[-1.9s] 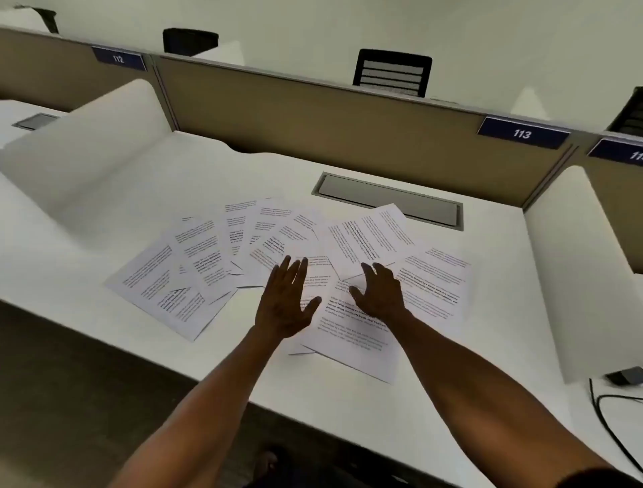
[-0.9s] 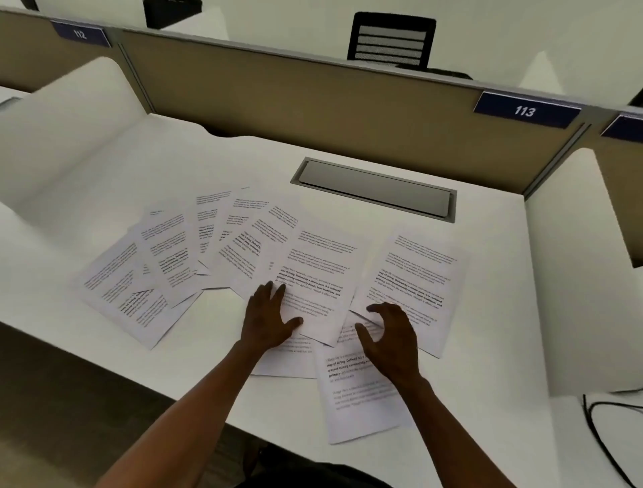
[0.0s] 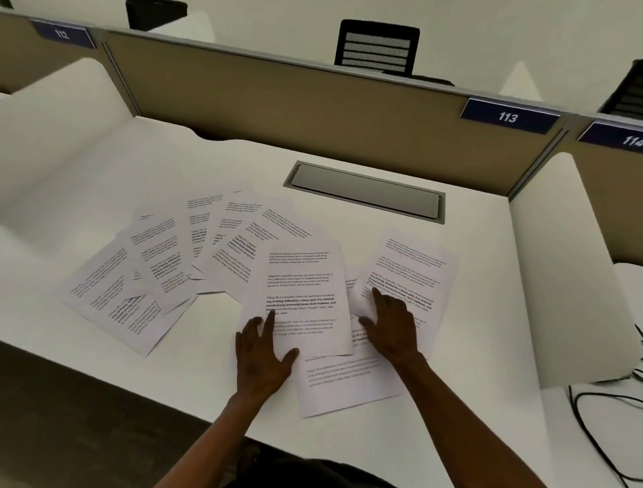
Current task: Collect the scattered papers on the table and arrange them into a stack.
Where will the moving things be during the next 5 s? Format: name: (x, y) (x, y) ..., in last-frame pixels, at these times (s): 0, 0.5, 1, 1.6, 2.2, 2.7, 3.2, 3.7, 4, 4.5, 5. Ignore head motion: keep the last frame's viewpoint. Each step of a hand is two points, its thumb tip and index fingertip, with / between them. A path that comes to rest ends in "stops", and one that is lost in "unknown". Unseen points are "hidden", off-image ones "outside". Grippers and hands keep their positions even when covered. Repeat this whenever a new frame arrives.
stack of printed white papers: (309, 304) (325, 314) (311, 316) (324, 306) (336, 320) (364, 342) (344, 344) (339, 316) (321, 322) stops
left hand: (296, 348)/(268, 312) (263, 307)/(243, 299) (287, 319)/(258, 303) (309, 302)/(292, 290) (297, 316)/(297, 294) (312, 336)/(288, 309) (316, 339)/(287, 307) (271, 330)/(242, 305) (273, 329)/(239, 298) (293, 316)/(264, 304) (295, 310)/(272, 293)
right hand: (362, 316)/(378, 289) (315, 349)/(314, 327) (335, 319)/(356, 296) (334, 331)/(356, 302) (368, 308)/(370, 290) (387, 324)/(393, 314) (362, 322)/(380, 306) (369, 311)/(374, 294) (351, 311)/(357, 297) stops

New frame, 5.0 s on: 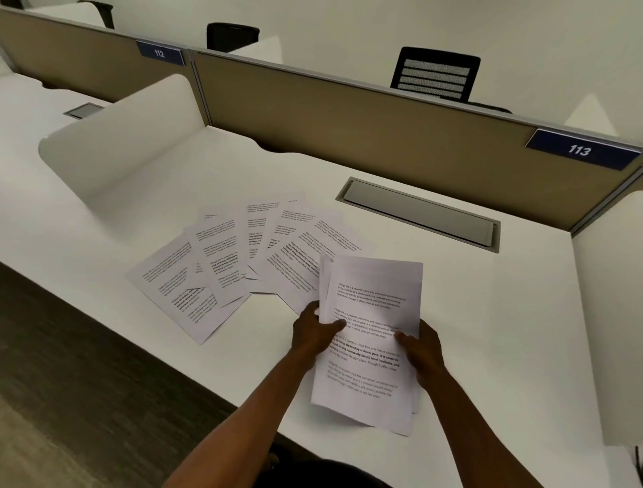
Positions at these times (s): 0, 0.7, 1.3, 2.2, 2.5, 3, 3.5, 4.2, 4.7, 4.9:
stack of printed white papers: (370, 339) (380, 323) (396, 333) (385, 329) (386, 332) (384, 330) (384, 328) (391, 324) (417, 258) (409, 277)
left hand: (346, 320)/(322, 300) (343, 287)/(336, 278) (311, 302)/(319, 273) (398, 364)/(392, 345) (334, 294)/(321, 274) (322, 288)/(312, 270) (335, 282)/(329, 262) (377, 320)/(356, 295) (374, 257)/(368, 240) (368, 282)/(367, 264)
right hand: (395, 330)/(404, 317) (409, 320)/(416, 306) (428, 336)/(438, 324) (416, 334)/(424, 321) (417, 335)/(431, 324) (417, 336)/(427, 323) (416, 335)/(426, 323) (419, 334)/(428, 313) (449, 282)/(459, 260) (438, 303)/(448, 286)

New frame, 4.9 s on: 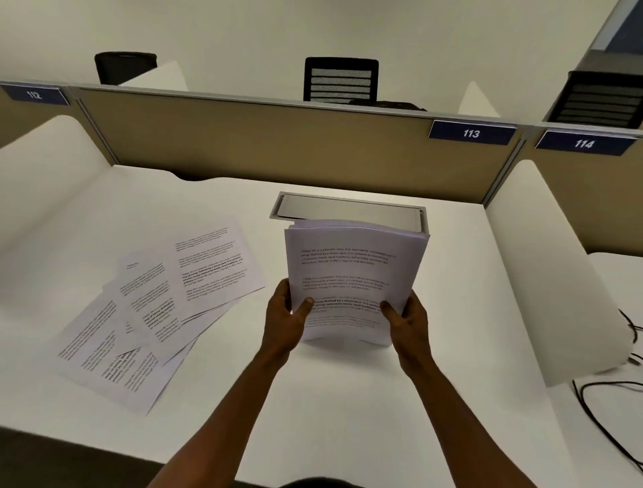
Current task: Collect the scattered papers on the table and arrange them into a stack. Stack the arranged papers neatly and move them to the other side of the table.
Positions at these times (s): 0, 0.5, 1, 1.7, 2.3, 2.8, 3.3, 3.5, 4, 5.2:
stack of printed white papers: (350, 284) (343, 284) (316, 294) (225, 265) (210, 263) (209, 264) (185, 274) (189, 275) (201, 275) (170, 285)
left hand: (311, 299)/(307, 282) (298, 309)/(300, 292) (265, 329)/(270, 322) (187, 291)/(193, 282) (185, 268)/(173, 271) (189, 267)/(184, 262) (175, 279)/(168, 269) (176, 279)/(169, 271) (183, 282)/(175, 269) (138, 301)/(128, 292)
right hand: (381, 302)/(387, 283) (373, 310)/(376, 294) (343, 313)/(345, 298) (252, 258)/(255, 251) (237, 257)/(244, 248) (234, 255)/(237, 243) (185, 276)/(184, 249) (206, 273)/(211, 244) (209, 268)/(223, 248) (197, 273)/(191, 265)

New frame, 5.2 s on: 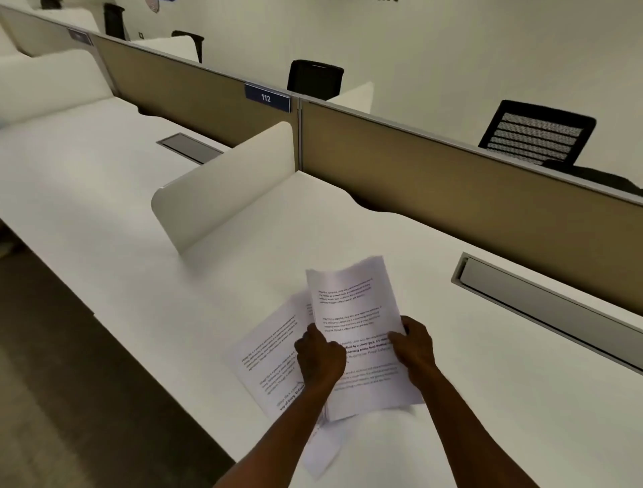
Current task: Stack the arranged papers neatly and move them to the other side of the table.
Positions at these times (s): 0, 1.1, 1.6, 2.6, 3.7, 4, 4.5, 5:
stack of printed white papers: (362, 338) (367, 343) (354, 319) (353, 317) (288, 377) (305, 381) (310, 373) (346, 364)
left hand: (331, 345)/(317, 327) (335, 326)/(319, 301) (318, 310)/(322, 307) (337, 314)/(329, 292) (297, 386)/(269, 376) (294, 384)/(272, 375) (288, 366)/(273, 357) (351, 393)/(344, 354)
right hand: (391, 335)/(388, 325) (391, 342)/(400, 329) (386, 327)/(390, 311) (364, 322)/(381, 304) (305, 387)/(307, 366) (338, 368)/(343, 338) (336, 365)/(347, 350) (346, 370)/(357, 361)

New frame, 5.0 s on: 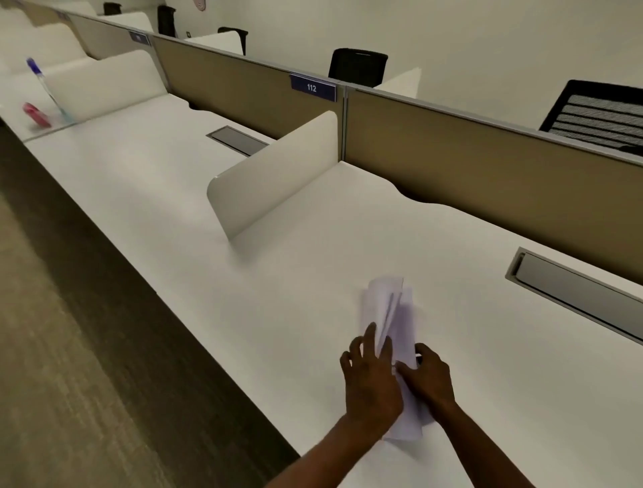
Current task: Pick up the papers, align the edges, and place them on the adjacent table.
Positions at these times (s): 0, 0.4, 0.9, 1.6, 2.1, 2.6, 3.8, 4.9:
stack of printed white papers: (394, 354) (381, 362) (439, 308) (465, 323) (469, 325) (471, 322) (479, 318) (449, 319)
left hand: (400, 383)/(393, 344) (362, 351)/(328, 316) (390, 307)/(389, 272) (427, 310)/(424, 287) (436, 310)/(426, 283) (424, 314)/(426, 292) (436, 297)/(422, 273) (405, 285)/(401, 276)
right hand: (393, 360)/(404, 353) (405, 360)/(404, 349) (480, 324)/(482, 310) (507, 341)/(517, 324) (500, 346)/(515, 330) (495, 355)/(507, 339) (525, 343)/(529, 332) (501, 344)/(503, 335)

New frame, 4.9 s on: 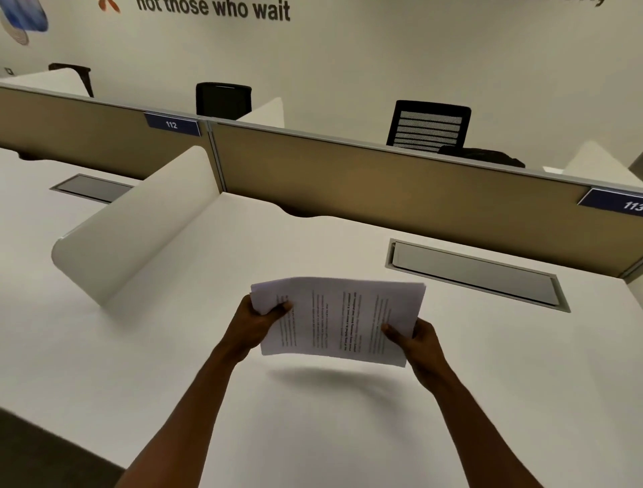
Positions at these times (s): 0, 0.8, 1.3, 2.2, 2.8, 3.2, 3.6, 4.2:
stack of printed white papers: (338, 320) (338, 321) (344, 299) (335, 308) (331, 303) (332, 298) (329, 316) (318, 328)
left hand: (291, 302)/(288, 293) (293, 312)/(289, 306) (320, 278)/(324, 259) (303, 312)/(305, 304) (294, 275)/(241, 231) (306, 266)/(305, 268) (278, 293)/(279, 294) (268, 320)/(268, 314)
right hand: (383, 327)/(384, 319) (380, 333)/(383, 323) (386, 279)/(382, 281) (367, 317)/(367, 303) (372, 312)/(367, 307) (372, 289)/(371, 269) (378, 327)/(378, 313) (362, 337)/(366, 324)

